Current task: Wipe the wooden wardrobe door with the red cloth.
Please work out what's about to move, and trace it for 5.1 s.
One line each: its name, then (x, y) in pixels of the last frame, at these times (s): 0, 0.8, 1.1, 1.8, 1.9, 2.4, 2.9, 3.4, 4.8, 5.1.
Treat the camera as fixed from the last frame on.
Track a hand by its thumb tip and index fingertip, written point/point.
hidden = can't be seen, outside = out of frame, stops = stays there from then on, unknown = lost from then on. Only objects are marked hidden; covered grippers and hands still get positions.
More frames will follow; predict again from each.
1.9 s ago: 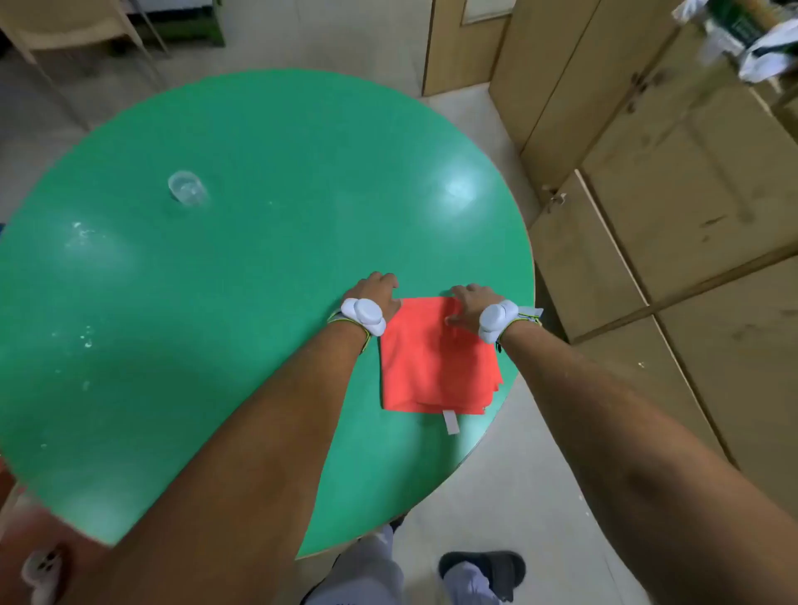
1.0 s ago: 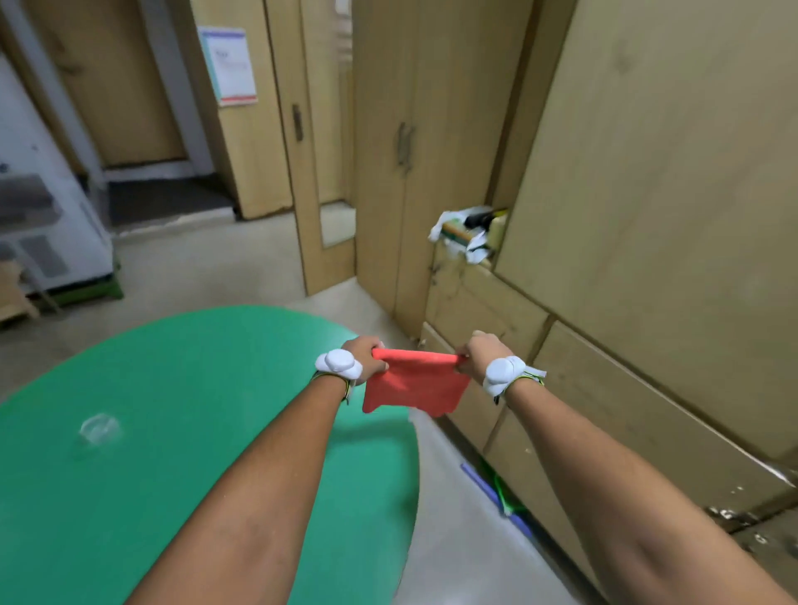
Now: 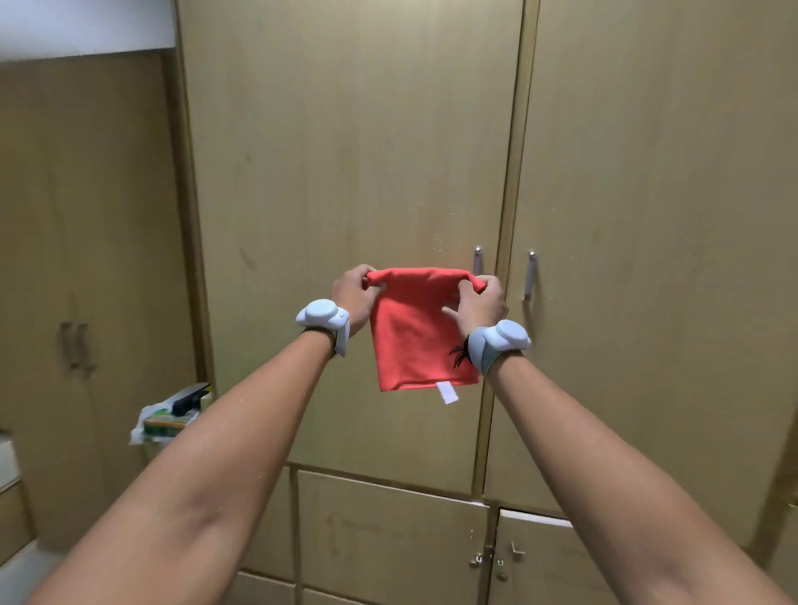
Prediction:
red cloth: (421, 328) (445, 258) (456, 253) (467, 252) (460, 251) (459, 286) (469, 292) (445, 321) (475, 325) (534, 380)
left hand: (384, 283)/(385, 282) (364, 219)/(351, 195) (370, 223)/(361, 200) (364, 225)/(354, 200) stops
right hand: (467, 284)/(471, 281) (417, 314)/(412, 273) (434, 273)/(432, 243) (445, 247)/(465, 222) (442, 241)/(457, 205) (448, 267)/(471, 235) (465, 286)/(486, 255) (430, 315)/(431, 279) (481, 341)/(471, 312) (559, 341)/(546, 331)

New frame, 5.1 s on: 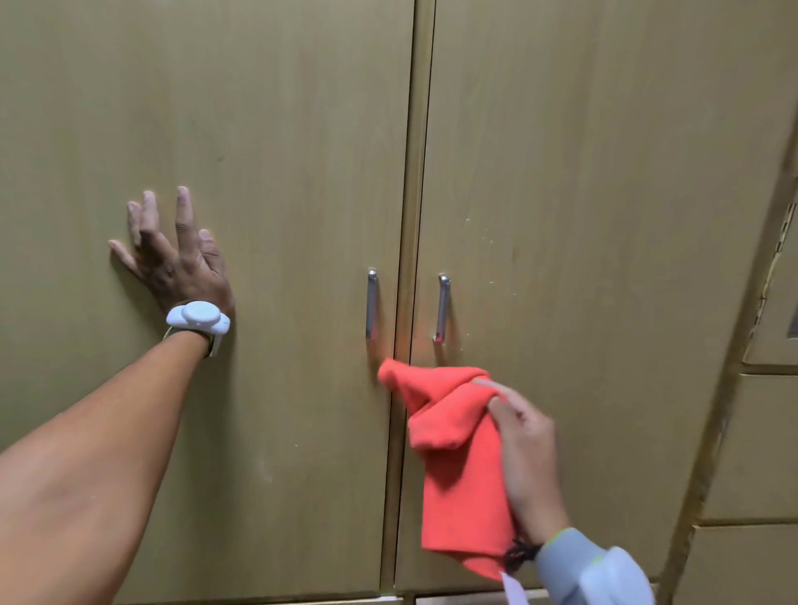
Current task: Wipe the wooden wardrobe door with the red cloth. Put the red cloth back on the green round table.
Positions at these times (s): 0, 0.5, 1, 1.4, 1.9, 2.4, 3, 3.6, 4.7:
red cloth: (459, 462) (492, 281) (482, 367) (493, 223) (489, 353) (499, 340) (431, 438) (398, 514) (269, 547)
left hand: (194, 236)/(172, 189) (193, 236)/(174, 193) (205, 234)/(178, 191) (209, 242)/(179, 199) (214, 248)/(182, 205) (217, 254)/(183, 203) (390, 453)/(399, 473) (371, 421)/(356, 448) (215, 451)/(213, 479)
right hand: (486, 401)/(469, 387) (454, 260)/(469, 222) (447, 366)/(453, 324) (461, 207)/(466, 174) (455, 328)/(464, 296) (465, 331)/(477, 293) (463, 414)/(456, 404) (416, 423)/(396, 488) (321, 472)/(315, 492)

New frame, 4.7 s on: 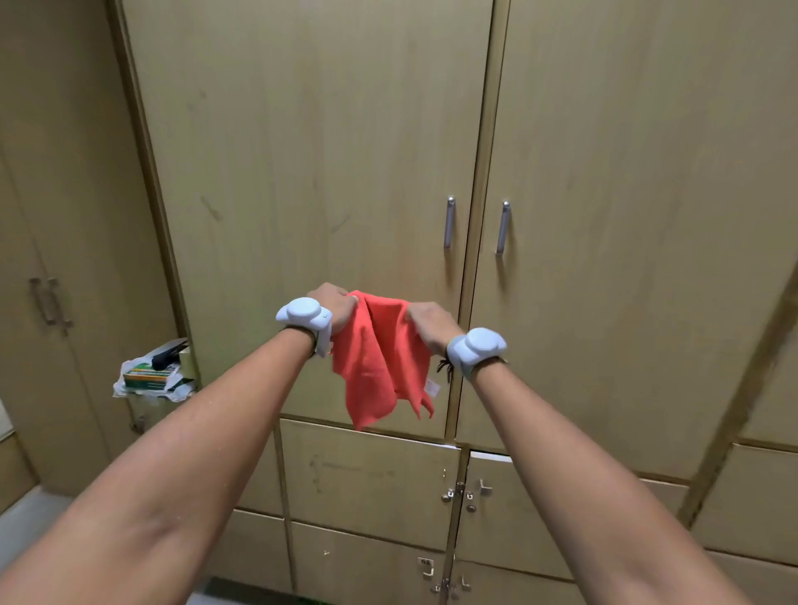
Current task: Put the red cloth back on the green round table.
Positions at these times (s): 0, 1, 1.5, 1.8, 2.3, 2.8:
red cloth: (380, 355) (294, 387) (255, 396) (186, 432) outside outside
left hand: (352, 300)/(351, 315) (298, 333)/(302, 330) (222, 368)/(221, 364) (138, 389)/(132, 398) outside outside
right hand: (411, 319)/(407, 332) (326, 323)/(330, 318) (266, 340)/(267, 337) (204, 357)/(211, 366) (33, 559)/(45, 568) outside

